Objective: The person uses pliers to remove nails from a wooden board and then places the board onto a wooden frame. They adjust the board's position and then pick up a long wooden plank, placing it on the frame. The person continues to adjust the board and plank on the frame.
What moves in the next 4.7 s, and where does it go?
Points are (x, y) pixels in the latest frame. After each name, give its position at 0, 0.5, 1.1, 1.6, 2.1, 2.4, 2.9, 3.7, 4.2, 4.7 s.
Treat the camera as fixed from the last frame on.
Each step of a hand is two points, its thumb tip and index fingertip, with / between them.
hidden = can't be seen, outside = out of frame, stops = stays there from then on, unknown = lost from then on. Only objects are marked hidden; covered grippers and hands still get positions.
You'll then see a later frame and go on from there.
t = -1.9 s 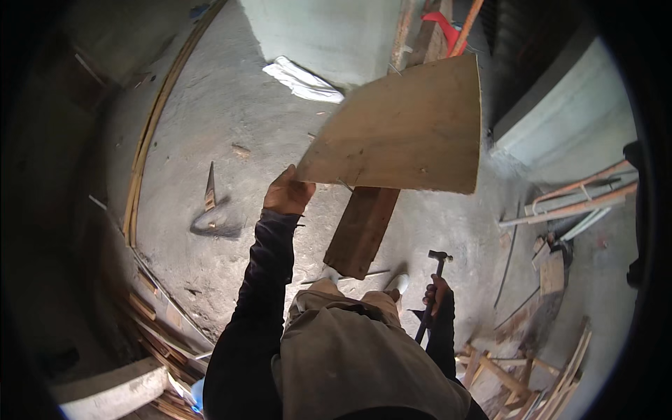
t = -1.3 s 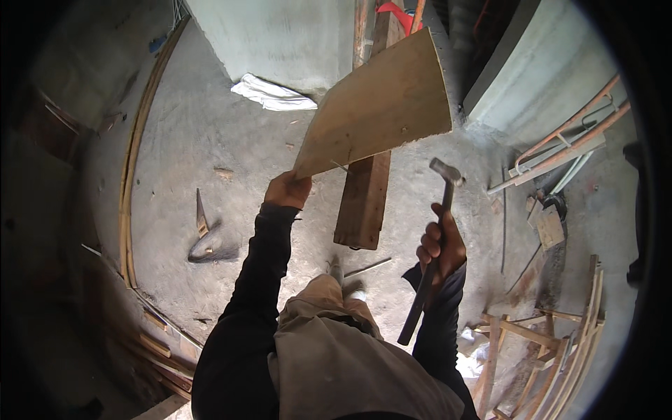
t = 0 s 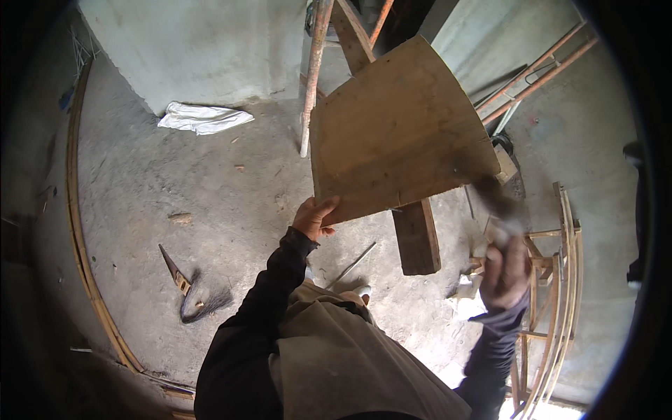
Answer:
plywood board: (399, 134) (401, 136) (386, 122) stops
dark-handled hammer: (504, 226) (430, 197) (470, 280) (414, 346) (471, 316) (498, 318) (571, 301) (578, 276) (578, 276) hidden
long metal pincer pliers: hidden hidden hidden (560, 264) (560, 264) (560, 264) (560, 264) (558, 261) (569, 262) (555, 239)
left hand: (335, 198)/(331, 202) (344, 203)/(340, 208) (343, 240)/(348, 244) (333, 226)/(369, 234) (364, 238)/(357, 247) (415, 214)/(407, 220) (462, 220)/(453, 222) (443, 259)/(434, 258) (501, 246)/(489, 244) (542, 250)/(537, 249)
right hand: (488, 244)/(517, 208) (457, 221)/(446, 185) (445, 305)/(442, 298) (396, 342)/(393, 345) (440, 323)/(439, 328) (470, 328)/(468, 329) (547, 313)/(550, 317) (549, 281)/(553, 274) (562, 276)/(566, 274) (547, 243)/(548, 238)

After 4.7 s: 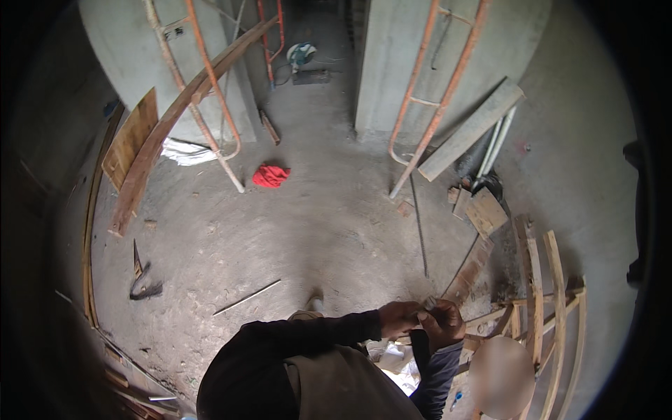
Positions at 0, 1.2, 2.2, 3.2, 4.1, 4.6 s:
long metal pincer pliers: (428, 308) (210, 303) (149, 246) (122, 183) (110, 173) (108, 172)
left hand: (422, 325)/(419, 320) (189, 328)/(196, 336) (113, 295)/(118, 301) (126, 149)/(132, 151) (173, 128)/(199, 119) (169, 135)/(191, 123)
right hand: (421, 313)/(432, 304) (227, 317)/(229, 316) (157, 256)/(158, 255) (122, 190)/(138, 188) (116, 188)/(135, 196) (108, 193)/(126, 205)

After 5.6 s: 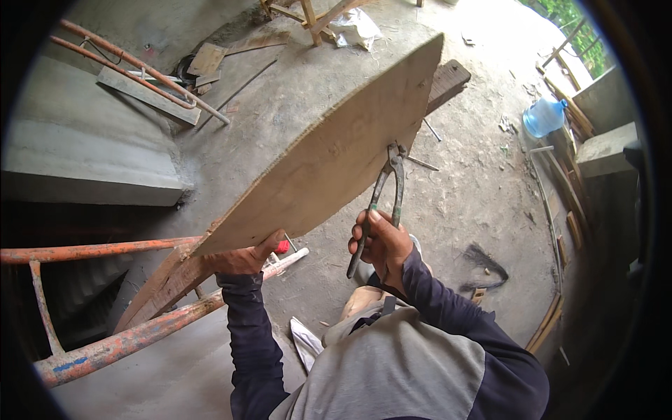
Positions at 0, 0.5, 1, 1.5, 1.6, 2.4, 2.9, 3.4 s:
plywood board: (331, 157) (332, 152) (317, 151) (301, 148) (302, 150) (287, 160) (313, 142) (305, 136)
long metal pincer pliers: (383, 202) (415, 194) (372, 196) (399, 191) (401, 190) (410, 171) (415, 160) (414, 150)
left hand: (287, 235)/(249, 219) (280, 232)/(239, 218) (269, 233)/(244, 215) (265, 227)/(228, 214) (263, 229)/(226, 216) (246, 245)/(205, 243) (427, 150)/(435, 158) (252, 232)/(204, 236)
right hand: (374, 216)/(361, 223) (432, 203)/(404, 199) (367, 200)/(350, 211) (407, 192)/(382, 197) (403, 195)/(388, 208) (431, 180)/(425, 201) (441, 213)/(443, 157) (450, 171)/(451, 151)

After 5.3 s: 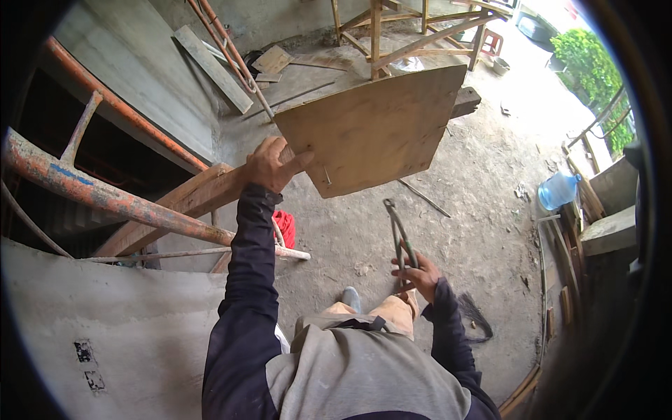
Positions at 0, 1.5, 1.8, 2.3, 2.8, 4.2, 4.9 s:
plywood board: (373, 131) (377, 132) (377, 134) (373, 137) (372, 134) (368, 151) (360, 148)
long metal pincer pliers: (400, 239) (373, 180) (357, 196) (310, 208) (335, 209) (360, 198) (341, 209)
left hand: (312, 159)/(292, 145) (321, 162)/(290, 152) (320, 160)/(287, 154) (317, 160)/(284, 156) (316, 161)/(284, 150) (308, 170)/(280, 161) (308, 169)/(278, 158)
right hand: (401, 272)/(399, 251) (412, 187)/(390, 169) (380, 229)/(371, 195) (298, 235)/(295, 225) (333, 239)/(326, 221) (387, 216)/(365, 219) (355, 231)/(337, 227)

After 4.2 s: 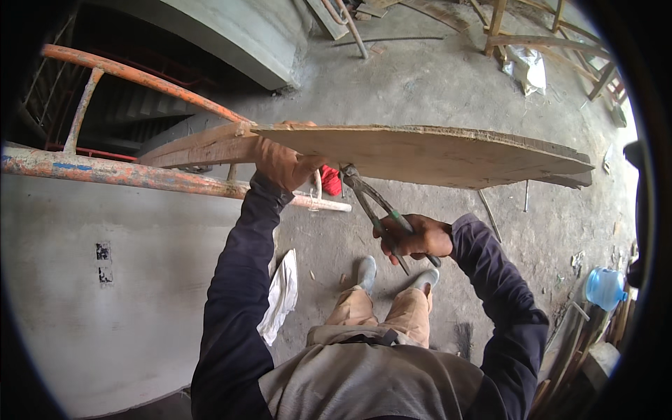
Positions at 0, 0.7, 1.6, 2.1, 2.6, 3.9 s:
plywood board: (425, 155) (414, 154) (435, 148) (424, 154) (413, 158) (407, 160)
long metal pincer pliers: (383, 213) (358, 216) (349, 215) (322, 193) (356, 217) (343, 214)
left hand: (329, 162)/(307, 135) (330, 161)/(307, 131) (322, 157)/(302, 134) (329, 156)/(313, 120) (338, 154)/(319, 124) (336, 157)/(315, 125)
right hand: (399, 252)/(379, 238) (358, 248)/(347, 231) (340, 241)/(331, 234) (301, 212)/(303, 201) (349, 249)/(351, 209) (335, 241)/(330, 223)

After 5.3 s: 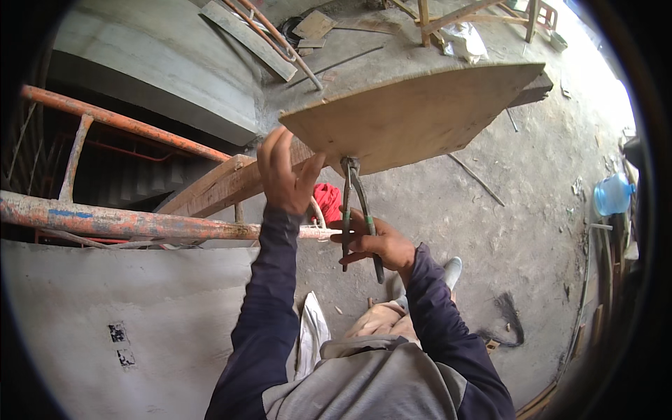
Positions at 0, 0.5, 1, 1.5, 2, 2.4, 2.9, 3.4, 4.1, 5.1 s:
plywood board: (410, 115) (394, 115) (394, 115) (400, 101) (411, 142) (428, 191) (472, 254) (563, 164) (590, 55) outside
long metal pincer pliers: (358, 212) (386, 199) (399, 165) (411, 143) (417, 198) (419, 250) (458, 277) (530, 268) (618, 167) (502, 13)
left hand: (322, 163)/(294, 144) (380, 175)/(401, 179) (389, 150)/(411, 152) (401, 134)/(419, 128) (425, 195)/(424, 181) (390, 228)/(377, 234) (429, 248)/(427, 239) (508, 180)/(504, 171) (550, 67)/(550, 66) (503, 27)/(498, 27)
right hand: (356, 246)/(339, 219) (414, 259)/(430, 198) (445, 206)/(444, 167) (460, 161)/(444, 130) (443, 239)/(447, 206) (433, 292)/(439, 259) (464, 311)/(466, 288) (541, 289)/(533, 283) (618, 186)/(614, 174) (516, 26)/(515, 26)

